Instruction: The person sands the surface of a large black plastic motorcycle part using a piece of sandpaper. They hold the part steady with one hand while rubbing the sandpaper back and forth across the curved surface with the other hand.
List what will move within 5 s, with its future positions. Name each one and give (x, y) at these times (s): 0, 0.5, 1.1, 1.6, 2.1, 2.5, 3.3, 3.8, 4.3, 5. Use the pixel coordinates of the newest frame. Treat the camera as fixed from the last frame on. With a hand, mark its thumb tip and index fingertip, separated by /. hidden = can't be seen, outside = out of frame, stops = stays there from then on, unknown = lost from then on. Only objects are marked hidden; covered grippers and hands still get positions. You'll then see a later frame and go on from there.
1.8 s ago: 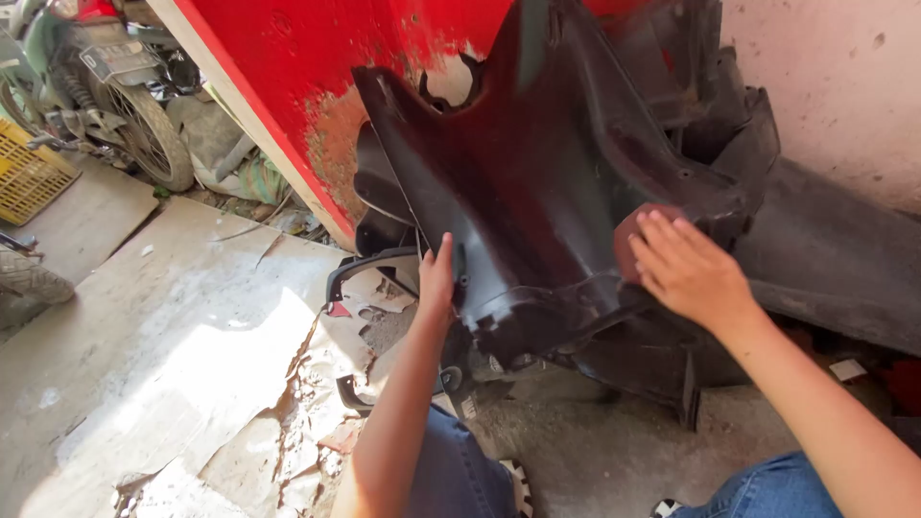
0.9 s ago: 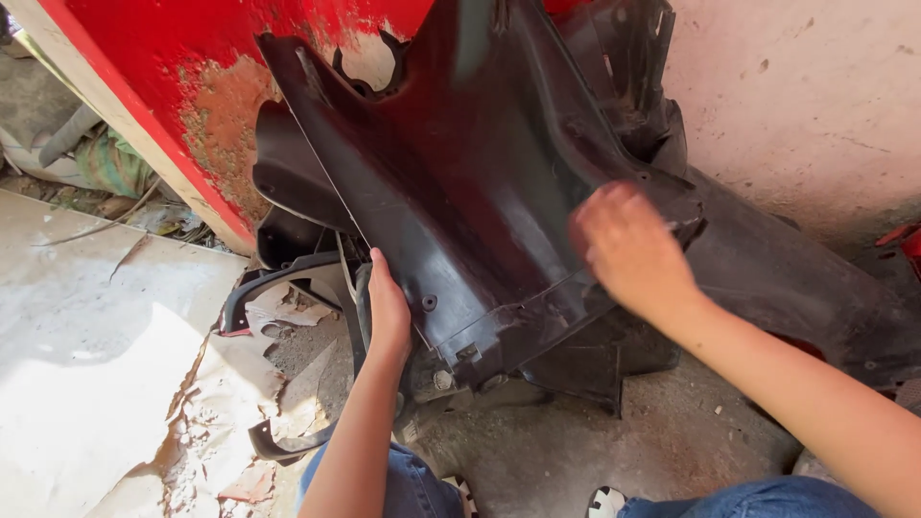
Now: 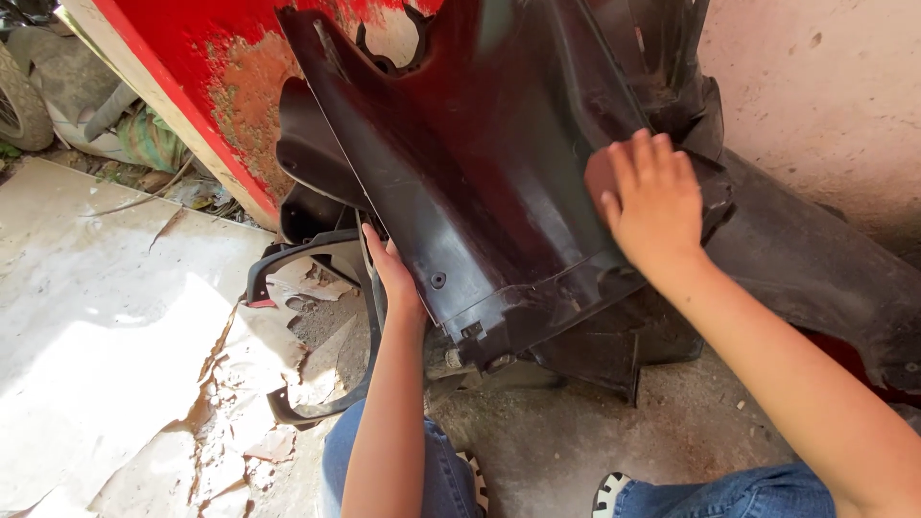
reddish-brown sandpaper piece: (614, 180) (627, 211) (627, 222) (599, 247) (603, 249) (594, 254) (543, 282) stops
right hand: (601, 200)/(614, 147) (602, 248)/(612, 191) (609, 264)/(621, 215) (592, 262)/(586, 228) (608, 246)/(602, 231) (632, 250)/(597, 230) (551, 303)/(547, 266) (532, 284)/(531, 258) (529, 286)/(520, 237) (537, 279)/(514, 231)

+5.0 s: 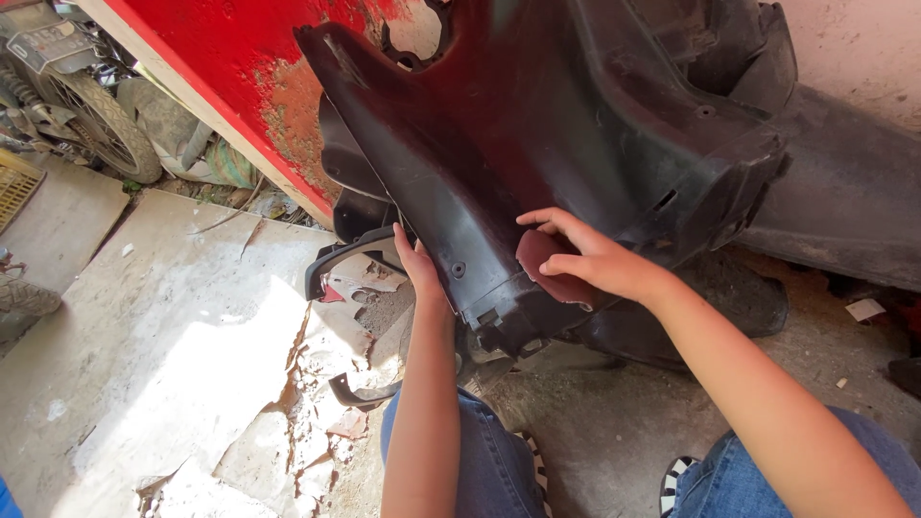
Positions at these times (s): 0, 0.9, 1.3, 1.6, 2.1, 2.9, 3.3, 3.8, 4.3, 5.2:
reddish-brown sandpaper piece: (551, 268) (521, 251) (523, 258) (533, 262) (539, 266) (519, 263) (506, 271) (500, 264) (497, 239) (491, 234)
left hand: (397, 225)/(445, 215) (386, 227)/(419, 206) (386, 231)/(418, 206) (388, 230)/(420, 209) (397, 236)/(422, 216) (400, 227)/(417, 218) stops
right hand: (548, 266)/(523, 218) (532, 262)/(512, 228) (538, 265)/(519, 232) (543, 275)/(522, 246) (552, 285)/(531, 236) (535, 279)/(521, 250) (526, 282)/(515, 251) (519, 276)/(509, 245) (509, 255)/(502, 226) (503, 250)/(499, 222)

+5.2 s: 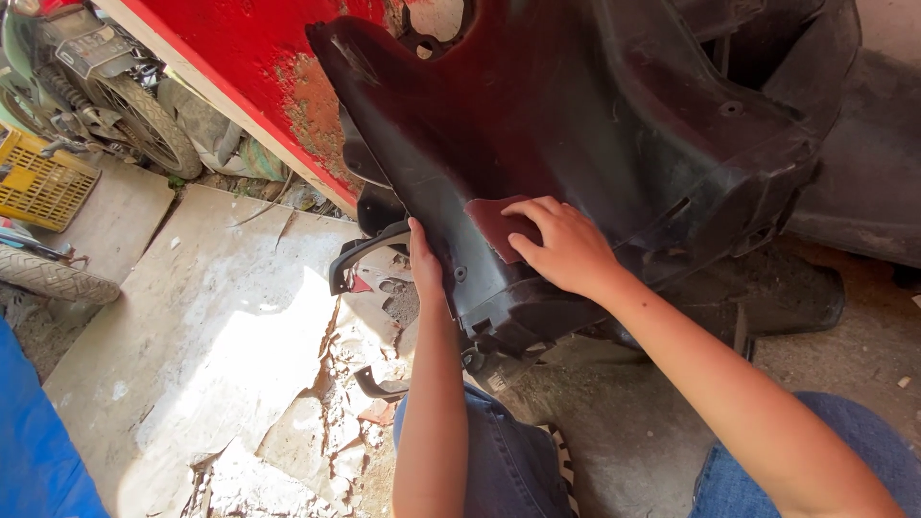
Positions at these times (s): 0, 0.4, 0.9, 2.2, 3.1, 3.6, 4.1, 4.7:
reddish-brown sandpaper piece: (501, 226) (513, 253) (528, 255) (544, 268) (550, 286) (537, 275) (526, 241) (516, 228)
right hand: (513, 243)/(509, 213) (526, 265)/(524, 236) (548, 271)/(541, 240) (560, 308)/(547, 272) (579, 320)/(558, 282) (576, 303)/(547, 271) (561, 262)/(530, 241) (556, 251)/(522, 231)

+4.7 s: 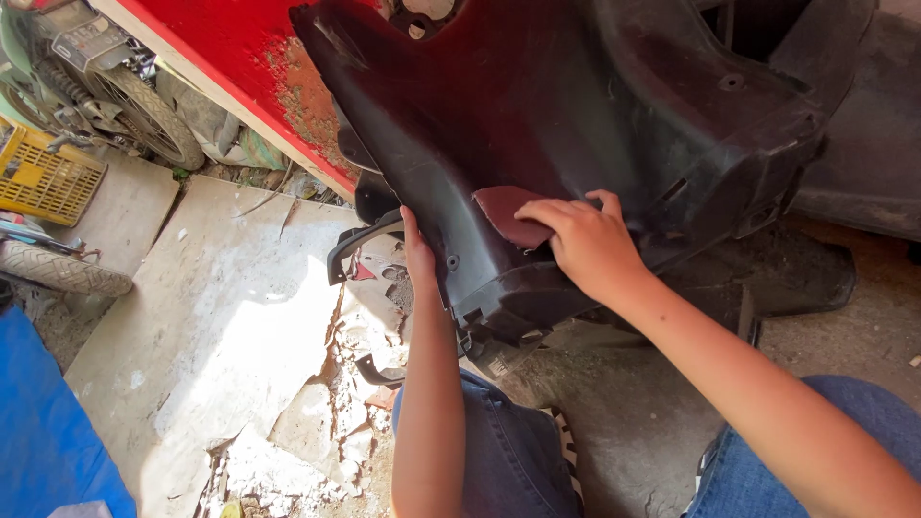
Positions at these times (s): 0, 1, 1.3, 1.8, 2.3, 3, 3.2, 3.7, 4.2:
reddish-brown sandpaper piece: (512, 214) (560, 258) (570, 257) (532, 268) (522, 269) (522, 267) (512, 268) stops
right hand: (554, 237)/(518, 217) (590, 285)/(563, 260) (606, 286)/(578, 255) (567, 300)/(540, 265) (521, 307)/(524, 264) (513, 297)/(525, 260) (505, 307)/(512, 267) (516, 295)/(514, 263) (523, 281)/(518, 253)

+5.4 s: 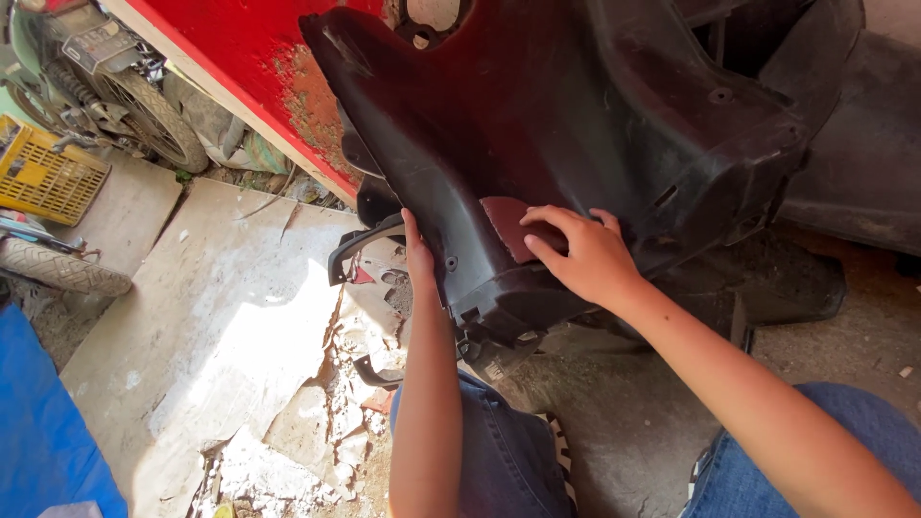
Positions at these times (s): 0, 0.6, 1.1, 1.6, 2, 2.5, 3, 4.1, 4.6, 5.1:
reddish-brown sandpaper piece: (518, 227) (517, 241) (504, 283) (524, 274) (530, 291) (558, 291) (571, 292) (550, 283) (550, 289) (564, 289)
right hand: (524, 249)/(521, 227) (524, 278)/(521, 245) (509, 327)/(509, 278) (549, 314)/(531, 276) (570, 313)/(543, 284) (599, 308)/(571, 288) (604, 305)/(578, 292) (592, 303)/(561, 278) (597, 302)/(561, 285) (610, 309)/(574, 289)

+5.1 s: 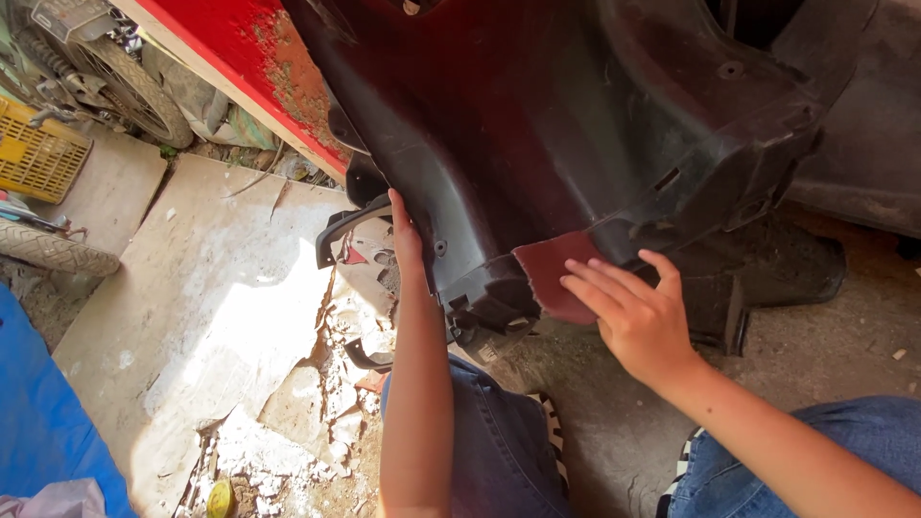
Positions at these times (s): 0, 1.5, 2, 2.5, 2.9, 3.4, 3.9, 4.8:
reddish-brown sandpaper piece: (561, 273) (598, 253) (616, 238) (630, 236) (629, 227) (630, 243) (610, 254) (665, 210)
right hand: (609, 294)/(572, 273) (638, 271)/(604, 257) (640, 269)/(620, 252) (660, 261)/(641, 246) (652, 269)/(636, 252) (654, 292)/(654, 224) (662, 273)/(652, 252) (685, 239)/(731, 242)

